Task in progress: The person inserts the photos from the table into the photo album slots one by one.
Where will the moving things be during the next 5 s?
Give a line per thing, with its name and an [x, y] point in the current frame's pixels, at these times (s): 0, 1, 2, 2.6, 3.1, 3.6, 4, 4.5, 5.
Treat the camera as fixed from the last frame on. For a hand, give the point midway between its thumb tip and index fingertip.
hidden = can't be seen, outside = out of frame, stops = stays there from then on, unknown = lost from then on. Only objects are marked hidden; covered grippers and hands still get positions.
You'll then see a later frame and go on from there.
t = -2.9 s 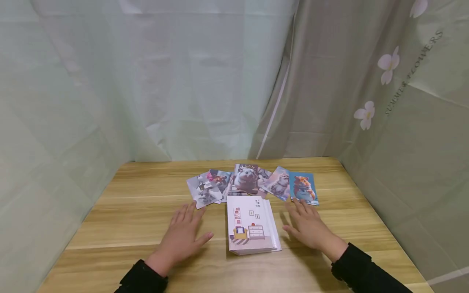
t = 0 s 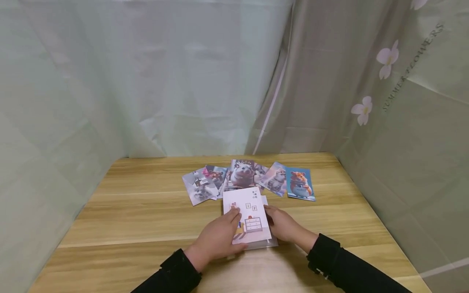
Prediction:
white photo album with illustrated cover: [248, 218] [247, 218] [237, 219] [227, 219] [223, 221] stops
left hand: [236, 230] [239, 218] [198, 220] [180, 216] [172, 217] [177, 226] [181, 230] [182, 235] [183, 235]

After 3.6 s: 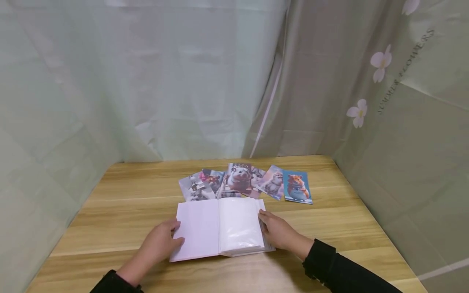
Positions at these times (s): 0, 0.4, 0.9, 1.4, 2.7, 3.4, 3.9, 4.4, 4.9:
left hand: [173, 233] [177, 236] [178, 241] [179, 241] [207, 230] [222, 236] stops

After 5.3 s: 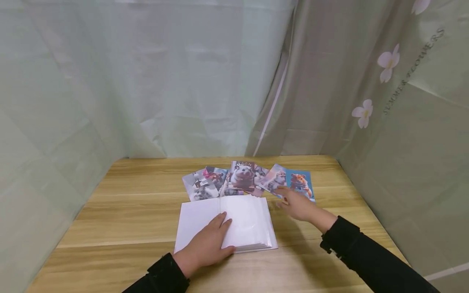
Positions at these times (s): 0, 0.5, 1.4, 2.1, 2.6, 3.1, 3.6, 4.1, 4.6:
right hand: [268, 198] [287, 176] [293, 172] [293, 174] [292, 173] [293, 175] [297, 173] [303, 169] [303, 164]

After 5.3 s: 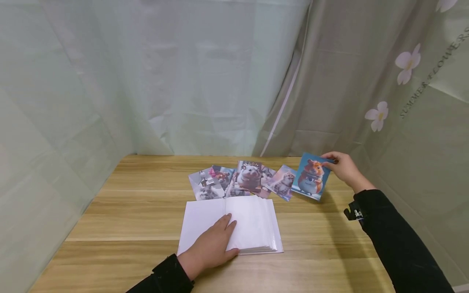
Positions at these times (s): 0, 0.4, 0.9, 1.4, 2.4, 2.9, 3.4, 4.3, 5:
blue photo of an orange animal: [311, 177] [302, 173] [287, 173] [274, 175] [252, 175] [249, 170] stops
right hand: [315, 161] [306, 158] [291, 158] [277, 160] [257, 161] [257, 159] [258, 162] stops

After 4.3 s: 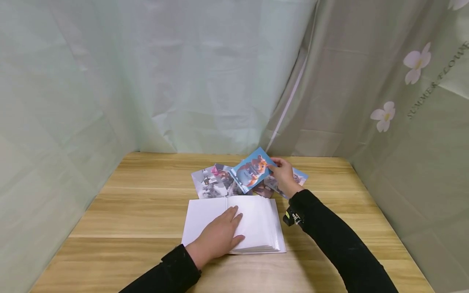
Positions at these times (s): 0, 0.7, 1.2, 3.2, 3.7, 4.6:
blue photo of an orange animal: [253, 170] [252, 170] [252, 171] [257, 173] [255, 176] [248, 179]
right hand: [262, 162] [261, 163] [261, 164] [265, 166] [262, 166] [251, 162]

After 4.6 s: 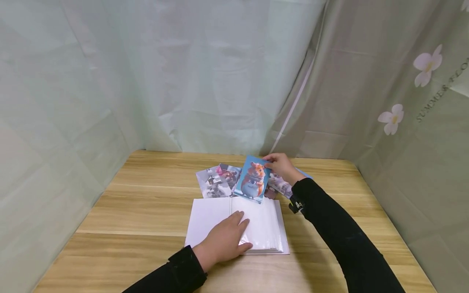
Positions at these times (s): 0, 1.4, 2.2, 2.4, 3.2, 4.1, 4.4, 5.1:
blue photo of an orange animal: [252, 179] [249, 182] [249, 188] [249, 189] [248, 195] [248, 200] [249, 202] [249, 207]
right hand: [256, 162] [247, 165] [247, 170] [246, 171] [244, 177] [244, 181] [244, 183] [243, 189]

